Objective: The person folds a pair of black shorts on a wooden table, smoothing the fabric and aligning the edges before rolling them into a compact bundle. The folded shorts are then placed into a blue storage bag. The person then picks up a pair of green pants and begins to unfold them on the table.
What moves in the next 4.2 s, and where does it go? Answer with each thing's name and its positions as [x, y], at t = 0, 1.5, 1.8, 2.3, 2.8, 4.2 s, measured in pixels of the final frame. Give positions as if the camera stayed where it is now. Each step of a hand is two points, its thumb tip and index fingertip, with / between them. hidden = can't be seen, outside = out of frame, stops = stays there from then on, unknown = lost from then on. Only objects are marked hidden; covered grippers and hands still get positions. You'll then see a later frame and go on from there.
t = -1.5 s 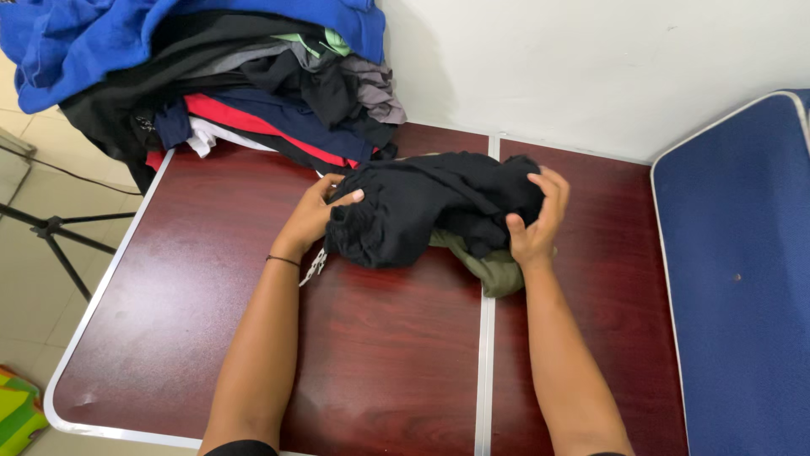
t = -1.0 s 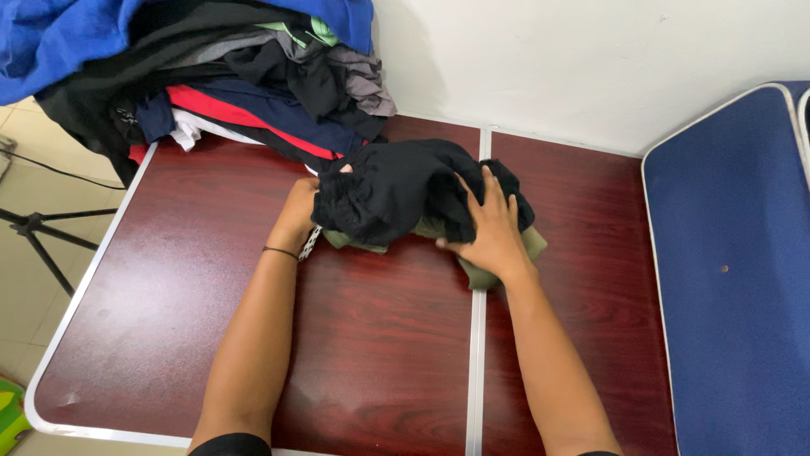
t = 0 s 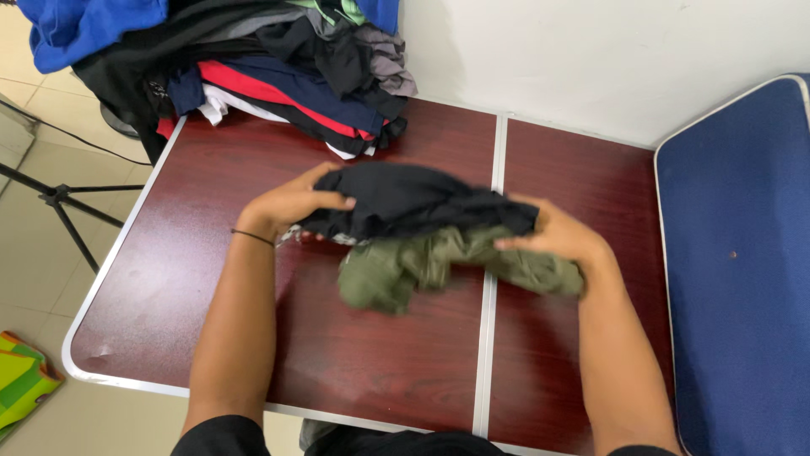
black shorts with white drawstring: [411, 203] [403, 165] [408, 160] [445, 176] [446, 185] [505, 161]
olive green pants: [437, 262] [442, 258] [430, 258] [330, 245] [257, 257] [215, 252]
left hand: [348, 204]/[350, 180] [427, 266]/[435, 245] [427, 243]/[456, 211] [350, 200]/[343, 203] [378, 243]/[367, 226] [447, 169]/[439, 149]
right hand: [497, 249]/[488, 205] [495, 184]/[493, 190] [500, 183]/[509, 177] [524, 193]/[528, 176] [469, 207]/[477, 182] [518, 200]/[545, 165]

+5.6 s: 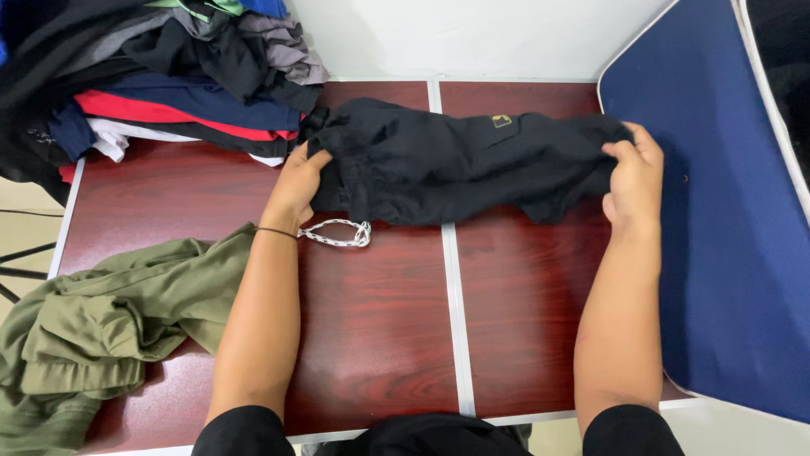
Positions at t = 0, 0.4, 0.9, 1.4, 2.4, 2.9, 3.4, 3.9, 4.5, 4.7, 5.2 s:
black shorts with white drawstring: [456, 165] [444, 171] [442, 174] [443, 171] [436, 234] [438, 247] [439, 247] [442, 264] [459, 240] [456, 221] [460, 227]
left hand: [334, 151]/[341, 142] [353, 153]/[336, 128] [371, 217]/[367, 154] [372, 203]/[382, 194] [386, 286]/[377, 255] [395, 150]/[382, 144] [360, 187]/[338, 160] [353, 184]/[343, 198] [362, 194]/[358, 171] [369, 187]/[360, 145] [339, 159]/[330, 156]
right hand: [606, 143]/[603, 125] [548, 181]/[553, 157] [500, 198]/[521, 148] [516, 201]/[518, 162] [525, 272]/[532, 208] [468, 177]/[474, 154] [506, 192]/[501, 174] [556, 173]/[538, 149] [598, 141]/[600, 128] [590, 82]/[586, 73] [497, 158]/[505, 134]

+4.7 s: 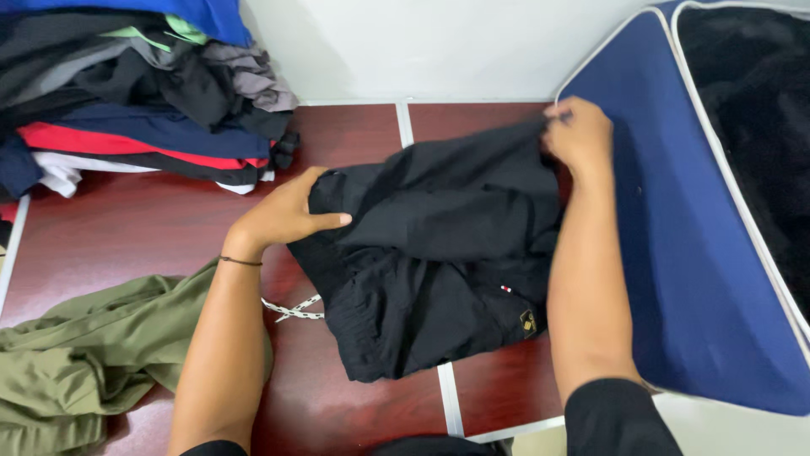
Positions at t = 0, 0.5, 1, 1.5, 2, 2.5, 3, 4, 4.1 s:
black shorts with white drawstring: [433, 251] [438, 254] [434, 288] [436, 292] [434, 274] [439, 288] [457, 287] [442, 263] [447, 264]
left hand: [345, 221]/[336, 179] [316, 191]/[307, 187] [340, 175]/[306, 157] [315, 194]/[297, 168] [292, 198]/[317, 211] [348, 222]/[360, 228] [322, 203]/[326, 189] [307, 155]/[346, 163] [314, 159]/[349, 163]
right hand: [553, 118]/[549, 110] [471, 188]/[477, 165] [508, 222]/[523, 214] [511, 207]/[517, 203] [520, 180]/[536, 175] [502, 213]/[512, 205] [551, 188]/[538, 186] [539, 193]/[542, 192] [554, 177]/[557, 176]

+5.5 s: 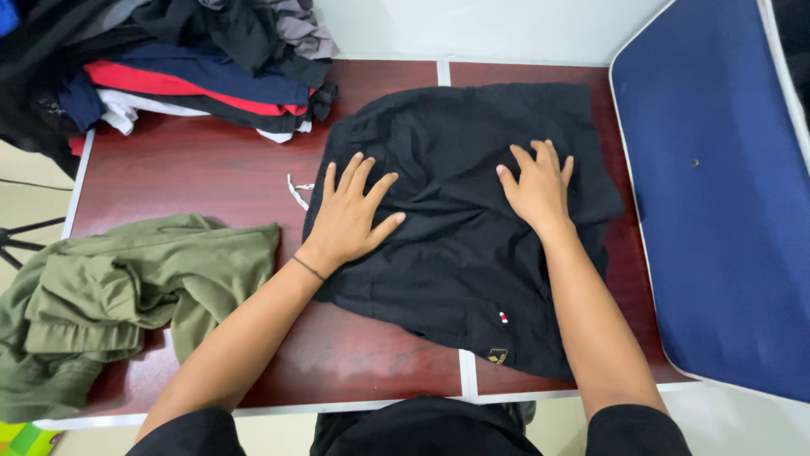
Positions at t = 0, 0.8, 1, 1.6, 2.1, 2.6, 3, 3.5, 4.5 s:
black shorts with white drawstring: [462, 222] [439, 237] stops
olive green pants: [127, 294] [127, 294] [126, 307] [174, 281] [176, 217] [175, 199] [133, 146] [137, 143] [149, 152]
left hand: [402, 217]/[392, 173] [242, 207]/[228, 198] [164, 222]/[146, 213] [84, 271]/[51, 276] [97, 285]/[48, 233] [116, 259]/[68, 198] [71, 199]/[16, 149] [138, 197]/[100, 146] [388, 163]/[386, 139]
right hand: [501, 169]/[515, 146] [313, 197]/[311, 179] [260, 255]/[257, 223] [194, 311]/[125, 259] [235, 193]/[168, 169] [252, 213]/[184, 177] [216, 188]/[154, 154] [212, 187]/[173, 158] [458, 155]/[460, 139]

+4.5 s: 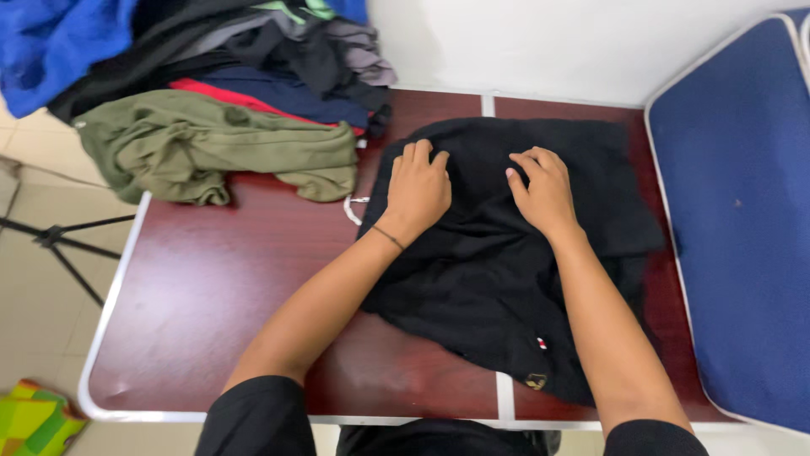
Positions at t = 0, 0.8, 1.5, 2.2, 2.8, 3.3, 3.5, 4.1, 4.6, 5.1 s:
black shorts with white drawstring: [506, 247] [514, 246] [518, 271] [505, 257] [496, 257] [504, 261] [507, 265] [506, 266] [522, 268] [538, 246]
left hand: [445, 177]/[445, 154] [457, 137]/[439, 135] [493, 151]/[492, 128] [463, 145]/[444, 155] [444, 134]/[432, 139] [497, 156]/[492, 146] [494, 180]/[495, 148] [498, 187]/[480, 148] [512, 152]/[510, 132] [513, 145]/[522, 134]
right hand: [511, 173]/[513, 159] [535, 196]/[550, 172] [542, 168]/[544, 155] [539, 165]/[548, 145] [546, 165]/[558, 145] [530, 172]/[537, 156] [528, 179]/[530, 157] [548, 170]/[565, 142] [595, 154]/[589, 148] [620, 130]/[607, 124]

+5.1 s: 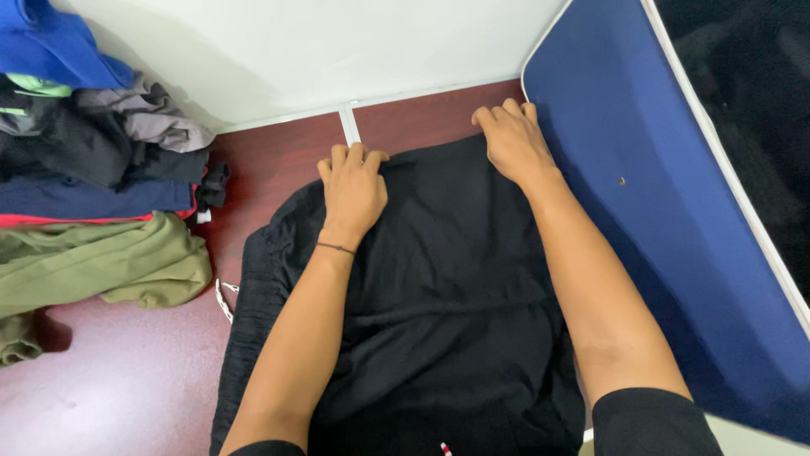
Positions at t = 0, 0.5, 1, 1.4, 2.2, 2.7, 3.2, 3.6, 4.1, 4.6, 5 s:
black shorts with white drawstring: [411, 310] [400, 307] [391, 301] [398, 306] [389, 263] [385, 265] [390, 255] [390, 246] [390, 248] [388, 247] [393, 256]
left hand: [377, 176]/[384, 161] [366, 171]/[376, 155] [375, 180]/[363, 153] [359, 193]/[335, 153] [373, 233]/[344, 184] [328, 234]/[315, 203] [381, 257]/[375, 225] [465, 273]/[470, 233] [470, 279]/[464, 230] [475, 278]/[469, 230] [448, 259]/[446, 237]
right hand: [493, 127]/[478, 122] [465, 116]/[490, 125] [404, 167]/[410, 151] [449, 163]/[463, 130] [394, 207]/[397, 165] [468, 183]/[473, 167] [487, 245]/[506, 235] [511, 221]/[537, 214] [513, 262]/[538, 276] [537, 257]/[551, 250] [533, 243]/[548, 248]

